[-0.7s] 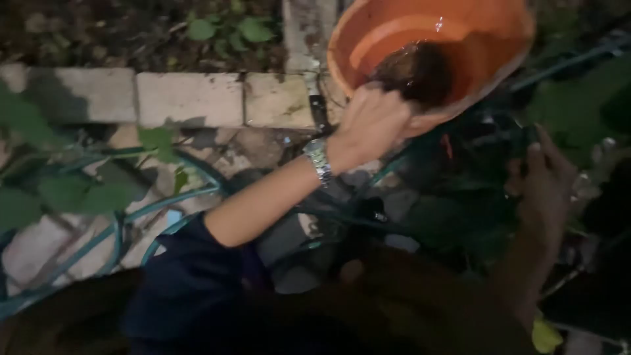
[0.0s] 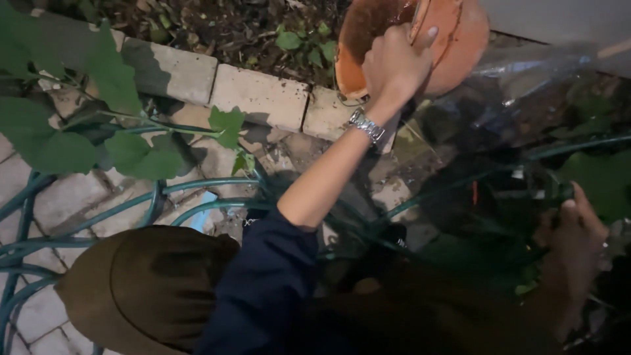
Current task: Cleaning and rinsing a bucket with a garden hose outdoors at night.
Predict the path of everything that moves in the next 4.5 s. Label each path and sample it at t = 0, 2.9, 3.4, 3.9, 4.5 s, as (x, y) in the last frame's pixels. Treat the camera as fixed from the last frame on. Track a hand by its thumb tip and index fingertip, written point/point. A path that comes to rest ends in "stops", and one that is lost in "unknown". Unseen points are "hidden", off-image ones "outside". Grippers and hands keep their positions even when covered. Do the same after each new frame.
orange plastic bucket: (414, 44) hidden hidden (270, 36) (292, 70)
green garden hose: (562, 192) hidden hidden (366, 171) (366, 62)

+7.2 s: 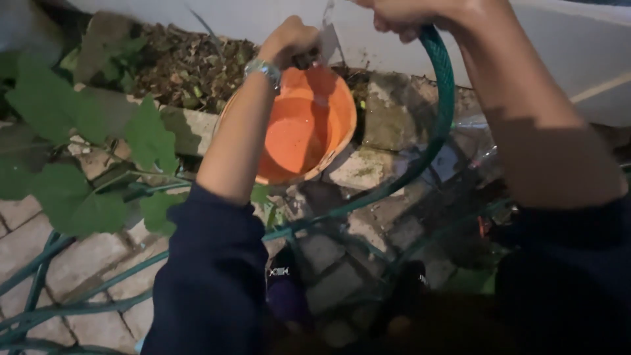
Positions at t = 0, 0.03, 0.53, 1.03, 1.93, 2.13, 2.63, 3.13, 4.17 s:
green garden hose: (444, 89) (447, 87) (446, 98) (435, 107) (432, 127) (449, 139) (454, 152) (455, 149) (452, 130)
black-handled knife: (327, 44) (330, 44) (356, 50) hidden hidden (316, 51) (270, 73) (267, 127) (255, 146)
left hand: (325, 35)/(326, 47) (331, 31)/(331, 42) (341, 48)/(338, 37) (334, 42)/(337, 46) (311, 46)/(305, 41) (290, 62)/(270, 50) (256, 97)/(240, 110) (236, 143)/(222, 157) (243, 146)/(246, 133)
right hand: outside/(372, 16) outside/(372, 16) (375, 3)/(366, 5) (374, 20)/(376, 26) (382, 44)/(384, 43) (412, 53)/(410, 39) (407, 85)/(404, 55) (410, 86)/(408, 70) (404, 73)/(393, 48)

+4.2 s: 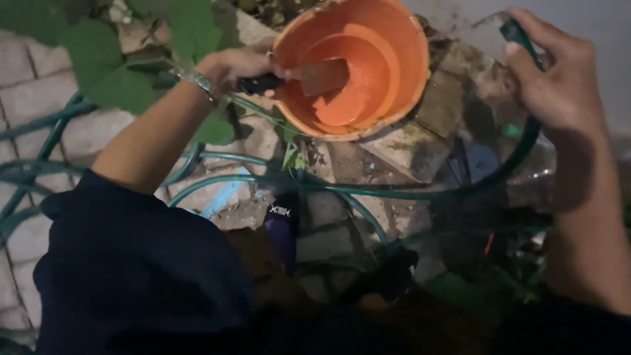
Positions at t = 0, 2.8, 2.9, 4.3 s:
orange plastic bucket: (350, 67) hidden (46, 61) hidden
green garden hose: (528, 136) (505, 166) (501, 170) (476, 117)
right hand: (506, 50)/(509, 13) (497, 82)/(495, 68) (494, 92)/(495, 75) (509, 15)/(475, 32)

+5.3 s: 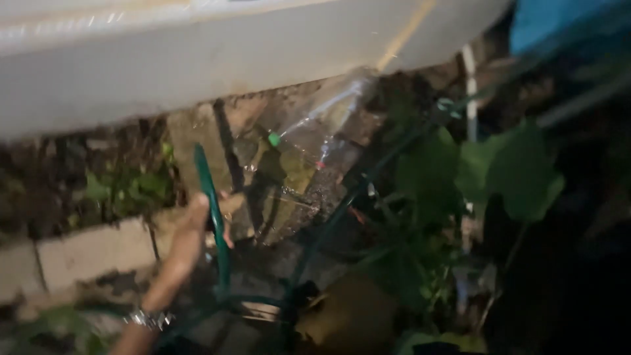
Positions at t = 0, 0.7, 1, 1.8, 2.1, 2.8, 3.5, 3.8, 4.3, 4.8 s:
green garden hose: (212, 202) (219, 192) (219, 195) (258, 228) (276, 268) (300, 257) (303, 257) (304, 257) (313, 249) (298, 263)
left hand: (204, 197)/(226, 199) (217, 200)/(229, 207) (218, 203)/(229, 211) (214, 216)/(235, 220) (142, 232)/(160, 220) (143, 250)/(156, 239) (141, 253)/(153, 240) stops

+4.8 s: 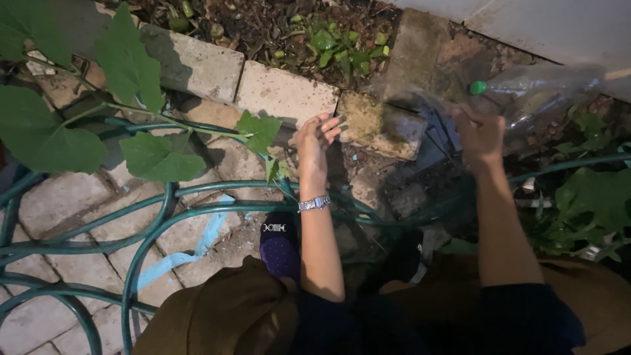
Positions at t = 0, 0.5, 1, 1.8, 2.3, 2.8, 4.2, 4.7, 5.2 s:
right hand: (458, 110)/(452, 112) (445, 103)/(440, 113) (437, 112)/(434, 120) (451, 109)/(447, 122) (452, 107)/(449, 119) (442, 110)/(442, 122) (463, 101)/(461, 103) (448, 108)/(447, 117) (443, 120)/(445, 129)

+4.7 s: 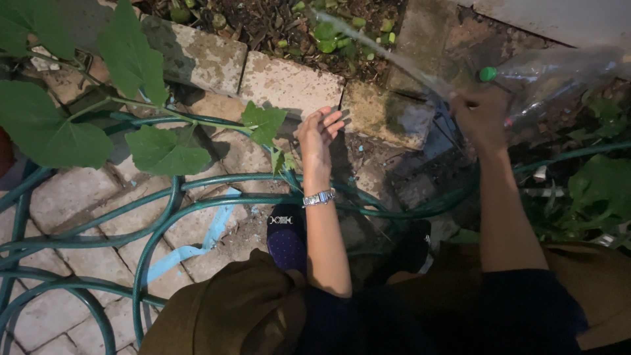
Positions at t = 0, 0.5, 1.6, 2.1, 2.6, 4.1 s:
green garden hose: (463, 193) (462, 194) (454, 189) (449, 184) stops
left hand: (315, 113)/(328, 109) (315, 114)/(328, 109) (299, 114)/(311, 108) stops
right hand: (455, 95)/(454, 104) (450, 108)/(452, 117) (439, 74)/(442, 71) (426, 63)/(430, 59) (436, 55)/(439, 50) (439, 42)/(440, 42)

